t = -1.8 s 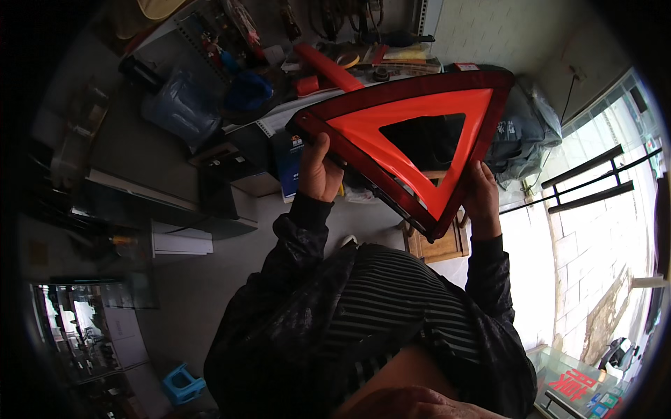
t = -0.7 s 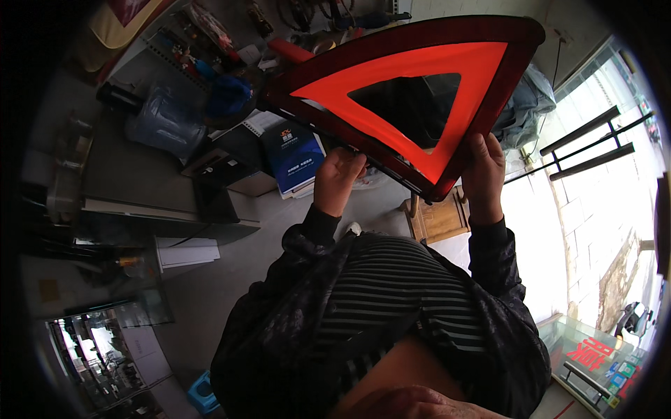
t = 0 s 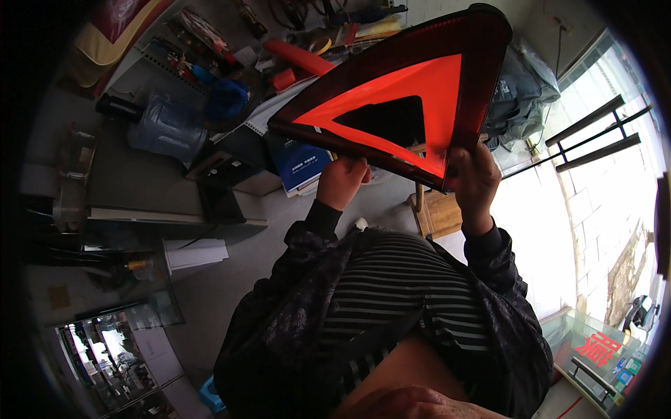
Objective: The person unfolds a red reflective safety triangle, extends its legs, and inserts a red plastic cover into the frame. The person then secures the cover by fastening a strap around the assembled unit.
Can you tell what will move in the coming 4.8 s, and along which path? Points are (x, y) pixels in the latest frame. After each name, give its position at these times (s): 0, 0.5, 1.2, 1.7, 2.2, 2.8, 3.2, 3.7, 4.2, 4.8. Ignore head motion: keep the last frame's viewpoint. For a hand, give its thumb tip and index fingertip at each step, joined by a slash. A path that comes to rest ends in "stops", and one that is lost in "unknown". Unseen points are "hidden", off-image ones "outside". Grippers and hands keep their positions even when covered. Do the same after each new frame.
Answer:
red reflective safety triangle: (396, 115) (402, 115) (454, 108) (457, 108) (463, 136) (464, 148) (460, 171) (458, 171) (468, 150) (469, 131)
left hand: (364, 161)/(365, 173) (363, 167)/(363, 177) (299, 181)/(307, 186) (260, 149)/(310, 147) (284, 127)/(316, 116) (285, 141)/(315, 115) (285, 166)/(317, 124) (291, 166)/(315, 125) (292, 148)/(324, 120) (302, 123)/(329, 102)
right hand: (452, 150)/(454, 143) (459, 148)/(458, 140) (505, 142)/(502, 137) (515, 145)/(508, 135) (533, 163)/(532, 140) (532, 171)/(534, 150) (537, 189)/(527, 169) (536, 189)/(530, 170) (531, 164)/(529, 149) (532, 153)/(534, 131)

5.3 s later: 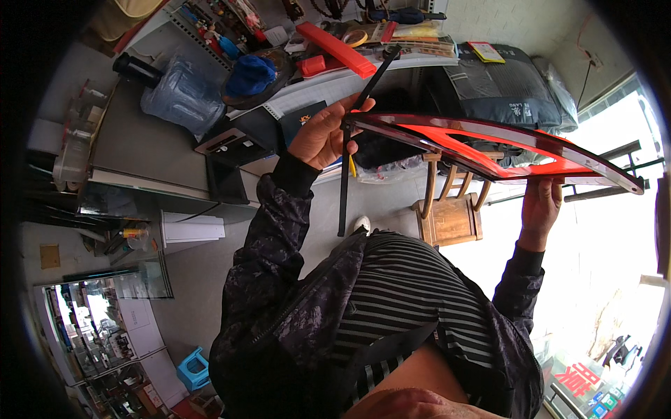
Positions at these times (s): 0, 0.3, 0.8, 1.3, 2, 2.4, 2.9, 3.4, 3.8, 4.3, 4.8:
red reflective safety triangle: (499, 150) (497, 134) (458, 122) (437, 122) (358, 145) (357, 157) (366, 150) (324, 184) (433, 122) (399, 128) (377, 144)
left hand: (333, 107)/(363, 97) (317, 104)/(360, 101) (401, 168)/(410, 149) (365, 142)/(402, 142) (396, 138)/(410, 131) (383, 162)/(396, 156) (376, 169)/(383, 168) (366, 177)/(367, 177) (364, 192)/(362, 196) (375, 193)/(377, 191) (385, 157)/(397, 156)
right hand: (550, 183)/(550, 163) (544, 171)/(544, 153) (507, 160)/(504, 149) (455, 177)/(459, 158) (416, 190)/(409, 191) (415, 206)/(411, 210) (411, 203)/(407, 209) (417, 199)/(410, 206) (450, 184)/(440, 190) (455, 182)/(447, 186) (444, 193)/(437, 199)

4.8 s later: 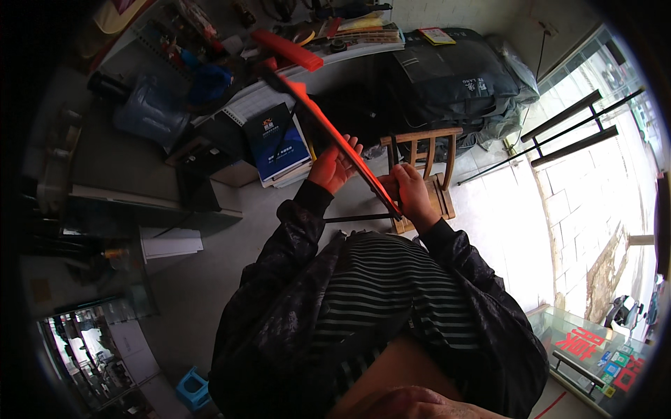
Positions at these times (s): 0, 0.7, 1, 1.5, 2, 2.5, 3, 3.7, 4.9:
red reflective safety triangle: (326, 128) (319, 116) (323, 117) (304, 114) (292, 124) (308, 106) (335, 93) (352, 89) (349, 106)
left hand: (336, 139)/(347, 137) (328, 144)/(338, 140) (324, 142)/(336, 135) (309, 140)/(322, 134) (300, 140)/(313, 134) (304, 138)/(314, 132) (310, 136)/(322, 130) (310, 144)/(320, 132) (309, 175)/(306, 174)
right hand: (398, 165)/(391, 172) (421, 162)/(412, 166) (414, 166)/(401, 171) (409, 177)/(386, 178) (407, 192)/(384, 169) (406, 182)/(412, 151) (400, 178)/(398, 158) (403, 180)/(401, 166) (391, 174)/(385, 164)

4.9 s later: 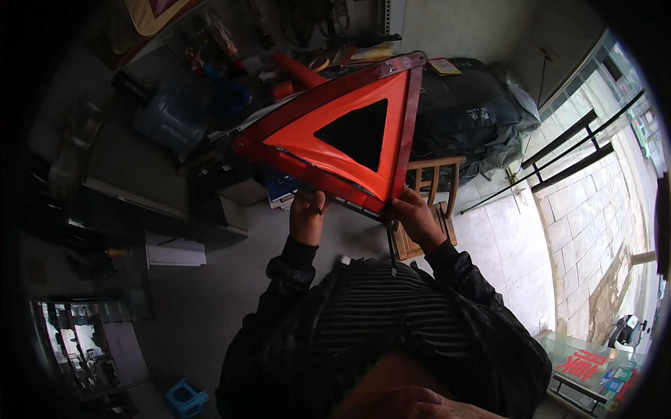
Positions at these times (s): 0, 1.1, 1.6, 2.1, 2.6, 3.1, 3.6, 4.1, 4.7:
red reflective safety triangle: (359, 132) (369, 132) (384, 122) (379, 115) (387, 113) (383, 115) (374, 118) (380, 115) (382, 115)
left hand: (319, 193)/(316, 193) (299, 183)/(322, 172) (352, 236)/(347, 199) (359, 234)/(360, 198) (364, 242)/(368, 208) (350, 199)/(352, 193) (348, 198)/(340, 201) (344, 193)/(343, 187) (353, 194)/(349, 189)
right hand: (396, 198)/(390, 189) (419, 167)/(414, 162) (429, 164)/(426, 158) (430, 168)/(428, 156) (437, 162)/(430, 154) (434, 165)/(428, 157) (429, 171)/(424, 160) (436, 165)/(427, 156) (440, 163)/(430, 154)

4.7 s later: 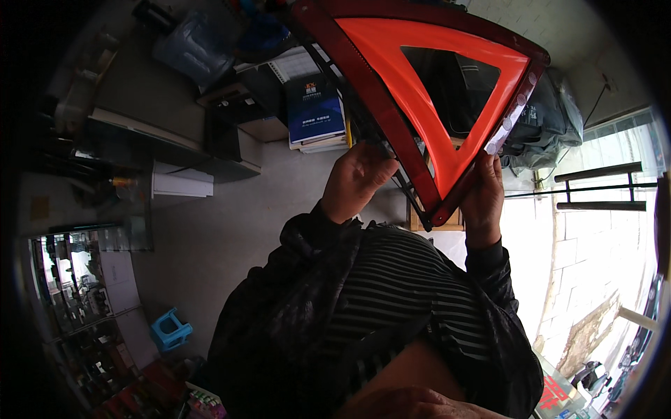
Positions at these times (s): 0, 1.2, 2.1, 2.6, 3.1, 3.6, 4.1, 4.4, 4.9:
red reflective safety triangle: (446, 86) (442, 91) (361, 106) (283, 137) (287, 158) (278, 168) (330, 110) (368, 104) (386, 131)
left hand: (395, 165)/(389, 157) (336, 138)/(351, 129) (306, 115)/(336, 111) (307, 109)/(317, 109) (334, 118)/(348, 108) (334, 112)/(352, 99) (344, 112)/(369, 109) (325, 113)/(355, 109) (303, 118)/(323, 105)
right hand: (492, 157)/(483, 143) (491, 166)/(483, 151) (424, 229)/(423, 185) (423, 174)/(416, 163) (388, 192)/(383, 177) (387, 192)/(380, 176) (395, 182)/(376, 178) (411, 174)/(395, 170) (506, 183)/(536, 134)

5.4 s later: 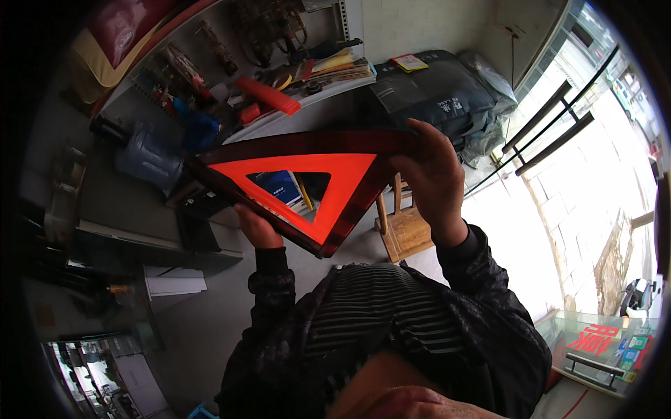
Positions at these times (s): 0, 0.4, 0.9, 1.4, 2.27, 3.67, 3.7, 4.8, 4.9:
red reflective safety triangle: (300, 190) (294, 193) (294, 194) (293, 189) (256, 207) (295, 167) (295, 168) (264, 200) (263, 200)
left hand: (231, 207)/(244, 192) (227, 208)/(244, 197) (229, 205)/(246, 193) (230, 204)/(246, 193) (215, 212)/(232, 184) (280, 182)/(300, 174) (279, 182)/(298, 173) (227, 204)/(257, 159) (228, 204)/(255, 158)
right hand: (390, 164)/(409, 118) (395, 174)/(398, 128) (401, 182)/(400, 148) (407, 158)/(415, 141) (356, 235)/(353, 210) (320, 205)/(328, 191) (319, 205)/(328, 191) (329, 230)/(324, 194) (327, 232)/(322, 203)

